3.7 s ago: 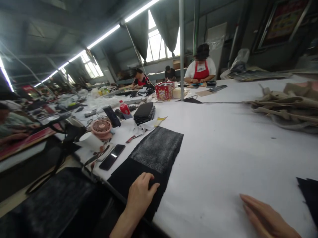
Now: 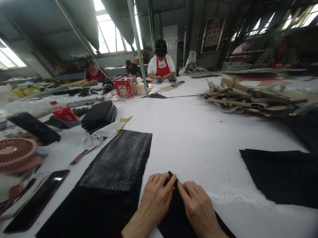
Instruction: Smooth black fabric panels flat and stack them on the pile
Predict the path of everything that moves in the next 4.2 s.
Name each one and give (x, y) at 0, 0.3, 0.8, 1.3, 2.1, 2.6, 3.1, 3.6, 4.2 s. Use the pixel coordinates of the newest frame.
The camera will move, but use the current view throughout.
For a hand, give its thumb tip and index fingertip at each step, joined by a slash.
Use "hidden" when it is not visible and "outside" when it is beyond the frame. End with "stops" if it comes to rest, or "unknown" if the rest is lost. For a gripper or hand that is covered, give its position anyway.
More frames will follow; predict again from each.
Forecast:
black fabric panel: (179, 215) (179, 214) (178, 213) (178, 213) (185, 223) (189, 229) (193, 236) outside outside
left hand: (170, 187)/(177, 176) (170, 187)/(176, 176) (170, 187)/(176, 175) (170, 187)/(175, 174) (172, 188)/(178, 178) (173, 192)/(181, 180) (174, 199)/(185, 185) (181, 203)/(192, 191) (187, 211)/(202, 200)
right hand: (186, 192)/(177, 184) (186, 191)/(178, 184) (186, 192)/(177, 185) (185, 191)/(177, 185) (186, 192)/(179, 184) (195, 198)/(186, 190) (205, 207)/(193, 195) (211, 214)/(199, 201) (222, 224)/(208, 209)

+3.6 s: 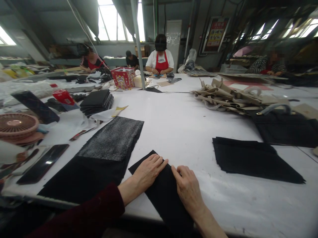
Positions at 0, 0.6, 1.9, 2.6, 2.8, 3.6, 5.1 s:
black fabric panel: (164, 190) (165, 192) (168, 191) (173, 190) (174, 187) (174, 186) (171, 186)
left hand: (158, 169)/(168, 161) (162, 173)/(174, 167) (172, 181)/(186, 178) (174, 186)/(190, 183) (174, 186)/(192, 185) (171, 183)/(193, 183) (173, 186)/(191, 182)
right hand: (178, 174)/(171, 167) (184, 180)/(177, 172) (195, 191)/(189, 181) (203, 197)/(196, 186) (204, 198)/(197, 187) (208, 198)/(199, 186) (204, 197)/(195, 179)

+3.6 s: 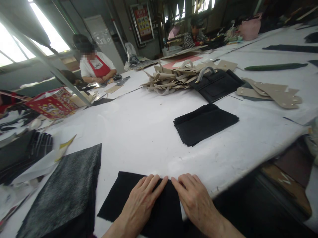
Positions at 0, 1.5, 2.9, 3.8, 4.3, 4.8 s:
black fabric panel: (142, 203) (139, 205) (204, 160) (204, 121) (176, 133) (176, 133)
left hand: (149, 193)/(167, 178) (150, 196)/(165, 179) (183, 148)/(183, 153) (184, 119)/(184, 119) (160, 146)/(158, 144) outside
right hand: (181, 186)/(171, 179) (179, 186)/(166, 175) (216, 149)/(208, 148) (199, 110)/(193, 106) unknown

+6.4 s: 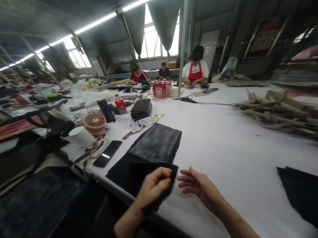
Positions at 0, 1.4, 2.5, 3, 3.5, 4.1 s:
black fabric panel: hidden (204, 196) (203, 191) (203, 192) (211, 206) (214, 210)
right hand: (190, 168)/(181, 175) (209, 186)/(202, 177) (207, 186)/(200, 176) (208, 186)/(200, 176) (209, 187)/(202, 178) (214, 190)/(206, 181)

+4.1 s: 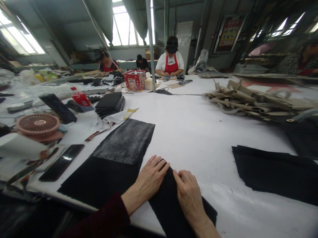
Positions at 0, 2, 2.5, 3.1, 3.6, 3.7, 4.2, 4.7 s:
black fabric panel: (173, 202) (170, 190) (178, 205) stops
left hand: (165, 173)/(171, 164) (170, 181)/(180, 172) (173, 183)/(184, 176) (176, 190)/(191, 184) (181, 194)/(197, 189) (183, 195)/(198, 191) (187, 200)/(202, 196) (185, 204)/(206, 200)
right hand: (179, 179)/(173, 171) (196, 189)/(186, 183) (200, 200)/(190, 188) (206, 207)/(197, 194) (210, 210)/(201, 197) (211, 211)/(201, 197) (215, 215)/(206, 201) (223, 223)/(211, 205)

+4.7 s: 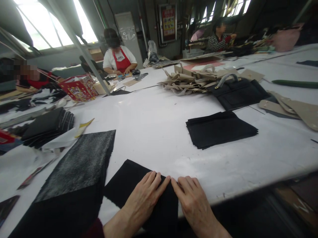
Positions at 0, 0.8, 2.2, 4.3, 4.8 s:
black fabric panel: (145, 197) (144, 196) (192, 169) hidden hidden
black fabric panel: (55, 217) (55, 217) hidden (52, 230) (103, 208)
left hand: (153, 191)/(169, 177) (155, 192)/(170, 177) (173, 164)/(173, 165) (17, 221)/(28, 217) unknown
right hand: (181, 189)/(171, 180) (188, 193)/(176, 183) (211, 169)/(204, 163) (88, 201)/(80, 204) (80, 202)/(78, 204)

